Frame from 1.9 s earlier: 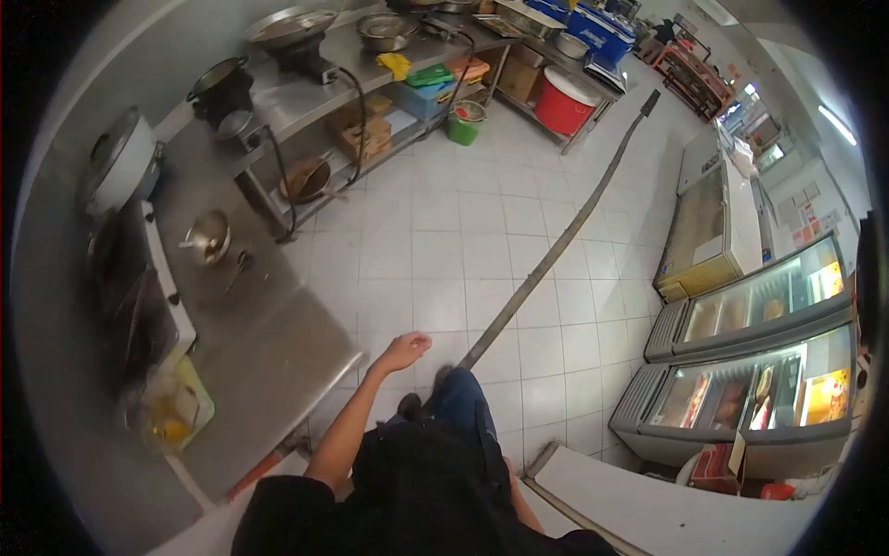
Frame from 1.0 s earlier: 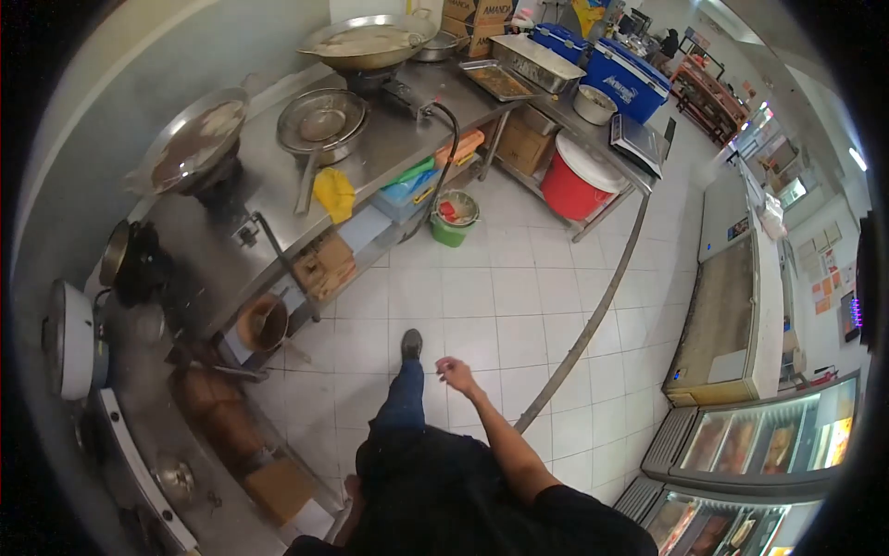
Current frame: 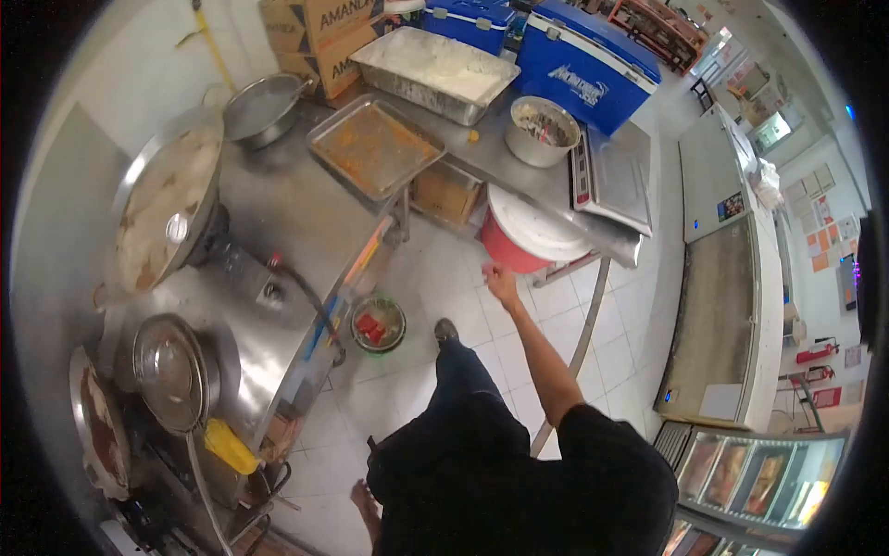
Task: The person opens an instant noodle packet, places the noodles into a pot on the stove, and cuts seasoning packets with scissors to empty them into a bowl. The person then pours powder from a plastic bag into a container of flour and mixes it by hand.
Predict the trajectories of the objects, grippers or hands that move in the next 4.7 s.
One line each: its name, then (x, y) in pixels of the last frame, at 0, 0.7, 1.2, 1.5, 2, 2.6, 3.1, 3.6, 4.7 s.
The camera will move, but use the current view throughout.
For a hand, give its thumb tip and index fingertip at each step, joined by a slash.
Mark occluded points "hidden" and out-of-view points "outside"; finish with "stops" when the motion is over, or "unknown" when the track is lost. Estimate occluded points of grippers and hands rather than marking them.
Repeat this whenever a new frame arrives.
round metal pot of marinated food: (542, 132) (540, 132) (469, 204) (438, 270) (414, 412) (455, 295) (540, 152) (545, 142) (545, 142)
left hand: (362, 474)/(367, 474) (418, 418)/(420, 423) (448, 277)/(421, 270) (428, 305)/(420, 313) (422, 446)/(415, 443) (412, 470)/(425, 459) (360, 339)/(356, 342) (372, 311)/(376, 311) (365, 310)/(358, 312)
right hand: (485, 262)/(483, 267) (551, 153)/(552, 156) (508, 224)/(507, 223) (481, 266)/(479, 251) (450, 385)/(444, 373) (495, 300)/(491, 295) (552, 174)/(550, 169) (548, 250)/(541, 254) (569, 233)/(555, 253)

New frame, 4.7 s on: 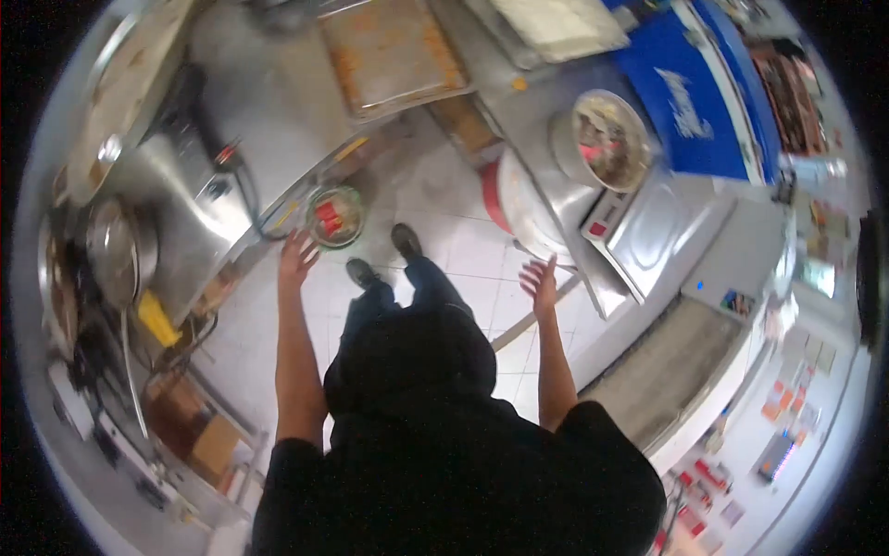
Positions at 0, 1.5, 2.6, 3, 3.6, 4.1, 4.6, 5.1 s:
metal baking tray with crumbs: (393, 53) (393, 53) (386, 63) outside hidden hidden hidden hidden
rectangular metal pan of flour: (549, 28) (549, 28) (549, 28) (549, 28) (549, 28) outside (484, 6) (408, 36)
left hand: (298, 231)/(297, 224) (317, 352)/(310, 349) (309, 289)/(308, 286) (308, 226)/(307, 224) (360, 85)/(357, 83) outside (450, 11)/(438, 18) (411, 69)/(413, 83)
right hand: (555, 255)/(531, 259) (515, 81)/(524, 65) (464, 133)/(471, 123) outside unknown

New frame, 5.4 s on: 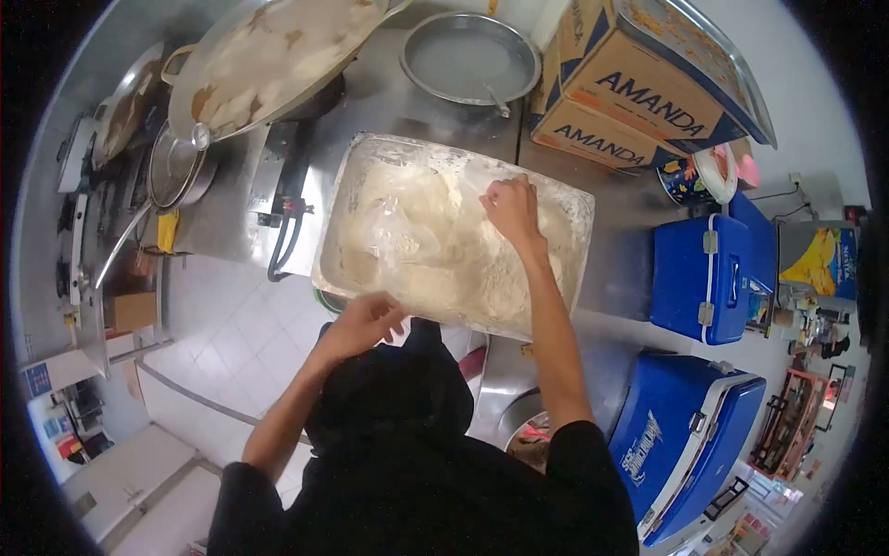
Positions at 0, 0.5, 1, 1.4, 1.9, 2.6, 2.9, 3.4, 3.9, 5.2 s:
clear plastic bag of powder: (390, 239) (393, 232) (377, 239) (358, 242) (386, 244) (361, 251) (340, 255) stops
left hand: (406, 308)/(403, 314) (383, 243)/(365, 222) (345, 254)/(344, 248) (334, 242)/(337, 226) (359, 233)/(370, 219) (330, 254)/(333, 235) (411, 257)/(407, 221) (492, 281)/(493, 270) (488, 285)/(493, 268) (316, 316)/(314, 310)
right hand: (489, 196)/(496, 192) (536, 285)/(543, 277) (415, 174)/(417, 172) (544, 192)/(547, 187) (487, 209)/(489, 210) (550, 252)/(553, 249) (542, 230)/(543, 228) (523, 232)/(506, 219) (529, 235)/(504, 211) (467, 261)/(477, 250)

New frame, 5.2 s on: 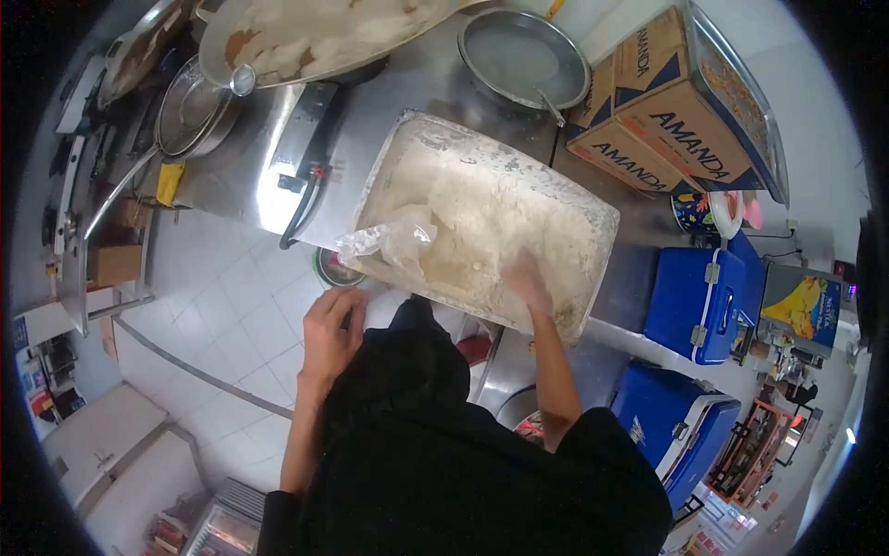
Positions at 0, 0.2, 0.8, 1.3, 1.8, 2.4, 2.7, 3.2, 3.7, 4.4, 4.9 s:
clear plastic bag of powder: (396, 238) (396, 238) (396, 238) (396, 238) (396, 238) (396, 238) (396, 238) (396, 238) (396, 238) (396, 238) (424, 220)
left hand: (361, 299)/(362, 292) (371, 298)/(372, 292) (379, 298)/(381, 291) (373, 297)/(376, 290) (359, 300)/(361, 293) (353, 298)/(354, 293) (350, 294)/(350, 290) (345, 294)/(346, 289) (344, 299)/(345, 292) (396, 225)/(401, 210) (386, 207)/(406, 183)
right hand: (491, 255)/(500, 246) (470, 255)/(482, 240) (454, 252)/(454, 237) (515, 238)/(521, 244) (484, 267)/(498, 257) (519, 259)/(517, 251) (538, 260)/(537, 245) (529, 261)/(533, 254) (523, 267)/(526, 263) (452, 206)/(452, 196) (463, 278)/(466, 272)

